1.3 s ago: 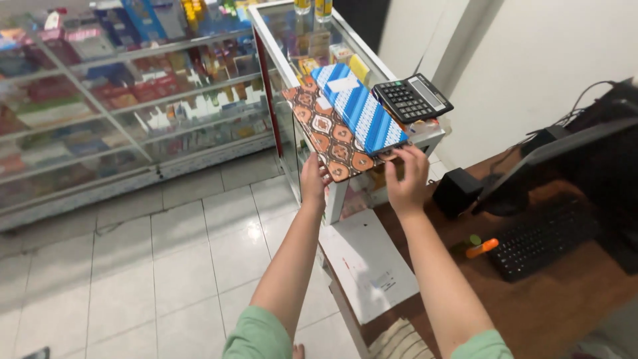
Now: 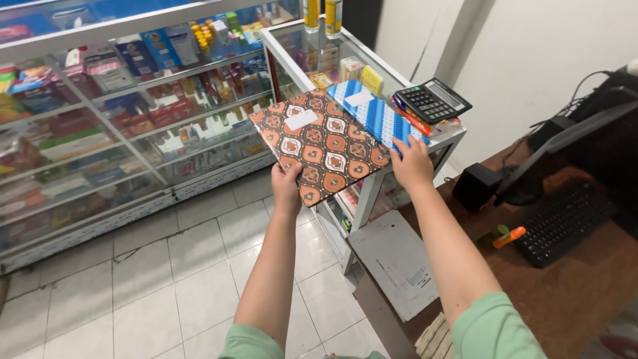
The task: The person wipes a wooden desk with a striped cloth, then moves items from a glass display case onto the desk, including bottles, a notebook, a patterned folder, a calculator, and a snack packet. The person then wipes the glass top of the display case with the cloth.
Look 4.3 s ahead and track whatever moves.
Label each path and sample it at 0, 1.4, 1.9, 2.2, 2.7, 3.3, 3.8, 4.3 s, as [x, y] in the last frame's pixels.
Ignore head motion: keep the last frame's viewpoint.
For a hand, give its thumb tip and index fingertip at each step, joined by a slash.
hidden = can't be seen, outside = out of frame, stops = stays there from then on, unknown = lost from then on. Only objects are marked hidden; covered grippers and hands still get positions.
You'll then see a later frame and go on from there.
large brown batik notebook: [319, 145] [381, 286] [398, 283] [398, 272] [392, 273] [403, 276] stops
left hand: [302, 163]/[290, 160] [365, 310]/[352, 306] [382, 296]/[370, 294] [385, 286]/[371, 285] [380, 290]/[373, 289] [385, 280]/[380, 290] [359, 194]/[347, 192] [380, 151]/[339, 152]
right hand: [392, 150]/[393, 140] [416, 283]/[413, 275] [431, 281]/[431, 278] [431, 269]/[431, 266] [423, 268]/[424, 267] [431, 268]/[432, 256] [417, 182]/[426, 167] [388, 169]/[392, 153]

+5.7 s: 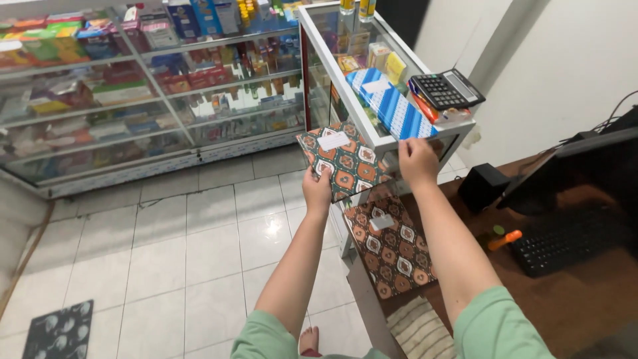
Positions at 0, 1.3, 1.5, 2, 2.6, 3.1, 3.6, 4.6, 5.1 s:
small green and orange batik notebook: [342, 160] [375, 236] [375, 234] [373, 236] [378, 233] [384, 236] stops
long blue striped notebook: [391, 104] [382, 107] [382, 107] [382, 107] [382, 107] [392, 110] [400, 126] [448, 221] [450, 227]
left hand: [330, 167]/[316, 162] [372, 250]/[356, 243] [371, 249]/[353, 239] [372, 247]/[355, 234] [371, 233]/[356, 224] [365, 162]/[361, 156] [378, 158]/[391, 160] [426, 218]/[421, 218] [414, 223]/[402, 206]
right hand: [399, 142]/[402, 148] [404, 255]/[408, 248] [404, 253]/[407, 244] [404, 250]/[408, 240] [408, 231]/[414, 225] [421, 133]/[437, 145] [432, 158]/[447, 159] [478, 257]/[495, 258] [468, 261]/[487, 266]

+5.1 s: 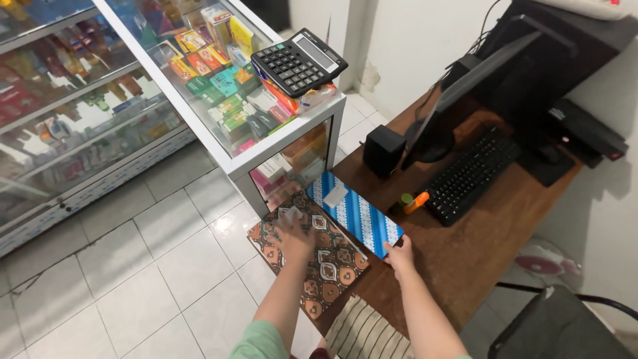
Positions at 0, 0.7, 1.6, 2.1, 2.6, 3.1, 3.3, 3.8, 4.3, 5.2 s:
long blue striped notebook: [355, 214] [342, 221] [305, 211] stops
black calculator: [299, 63] [299, 63] [299, 63] [299, 63] [295, 76] [271, 71] [269, 68] [272, 71] [304, 50] [353, 199]
left hand: [315, 228]/[297, 212] [312, 242]/[293, 222] [316, 221]/[320, 215] [259, 71]/[254, 54] [263, 64]/[257, 59] [253, 73]/[254, 55] [259, 76]/[257, 53] [238, 69]/[232, 59] [277, 79]/[260, 40] [324, 205]/[321, 199]
right hand: [382, 242]/[403, 236] [370, 256]/[385, 241] [354, 194]/[371, 183] [347, 107]/[367, 97] [314, 101]/[319, 103] [295, 93]/[299, 89] [277, 96]/[295, 90] [281, 88]/[290, 98] [347, 81]/[343, 78] [397, 203]/[391, 203]

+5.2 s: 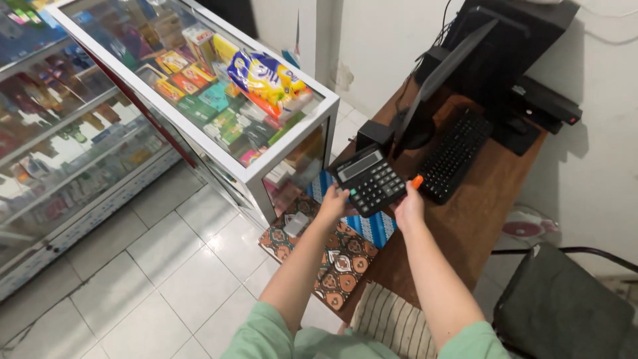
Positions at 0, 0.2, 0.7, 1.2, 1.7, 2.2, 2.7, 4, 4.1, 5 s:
black calculator: [370, 181] [361, 207] [315, 233] [305, 235] [314, 243] stops
yellow and blue plastic packet: [267, 82] [267, 82] [267, 82] [267, 82] [267, 82] [281, 75] [286, 85] [370, 194] [361, 202] [340, 202]
left hand: [347, 189]/[340, 185] [342, 217]/[334, 211] [300, 250]/[289, 248] [287, 250]/[279, 252] [355, 183]/[342, 196] [267, 78]/[257, 61] [255, 56]/[239, 52] [345, 186]/[342, 183] [335, 190]/[334, 187] [316, 205]/[310, 183]
right hand: [410, 177]/[403, 179] [395, 199]/[393, 198] [344, 226]/[343, 225] [335, 230]/[335, 224] [356, 149]/[359, 139] [301, 109]/[314, 91] [301, 109]/[310, 96] [392, 209]/[398, 209] [381, 217]/[385, 216] [366, 219]/[370, 219]

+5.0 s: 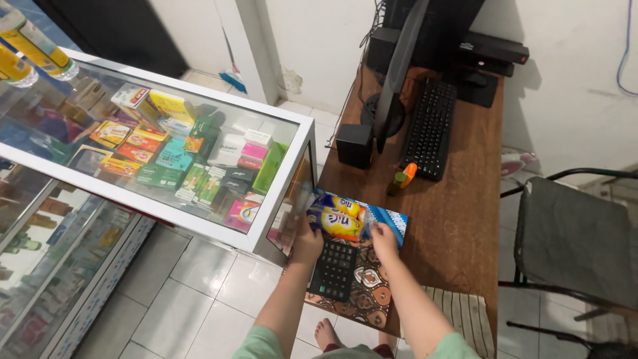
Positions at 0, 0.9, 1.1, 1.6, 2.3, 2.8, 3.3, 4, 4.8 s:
beige striped cloth: [454, 319] [488, 351] [494, 345] outside outside outside outside outside outside
left hand: [317, 231]/[303, 211] [428, 316]/[430, 293] [434, 325]/[428, 289] [447, 353]/[444, 317] [470, 326]/[446, 299] [387, 250]/[376, 238] [252, 216]/[245, 208] [213, 195]/[195, 175] [225, 175]/[213, 150]
right hand: [370, 224]/[372, 222] [475, 313]/[483, 295] [465, 318]/[496, 308] [475, 331]/[487, 331] [493, 296]/[485, 281] [458, 226]/[457, 207] [347, 207]/[354, 180] [217, 213]/[228, 181] [216, 204]/[243, 170]

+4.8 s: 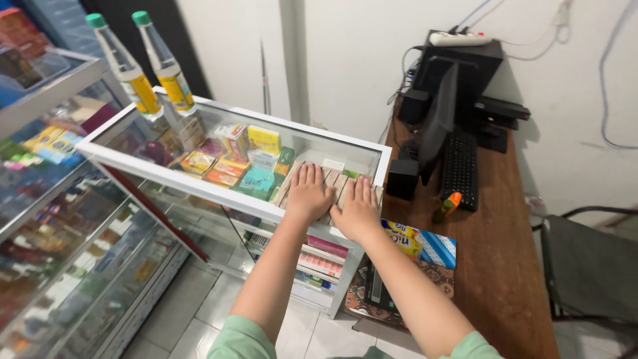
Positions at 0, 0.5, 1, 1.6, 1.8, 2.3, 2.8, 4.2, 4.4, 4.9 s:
beige striped cloth: [330, 192] [331, 193] [335, 179] [341, 160] [343, 156] [339, 152] [335, 158] [297, 184] [302, 178] [306, 155]
left hand: [334, 186]/[318, 168] [338, 190]/[324, 167] [338, 171]/[328, 156] [343, 152]/[333, 140] [345, 148]/[335, 137] [342, 145]/[336, 134] [334, 153]/[332, 140] [294, 182]/[297, 164] [299, 173]/[301, 157] [305, 150]/[306, 137]
right hand: [334, 207]/[351, 181] [332, 199]/[362, 186] [338, 180]/[363, 167] [344, 159]/[367, 149] [345, 155]/[367, 144] [343, 152]/[360, 140] [339, 161]/[354, 148] [299, 184]/[319, 173] [303, 176]/[322, 165] [309, 153]/[322, 142]

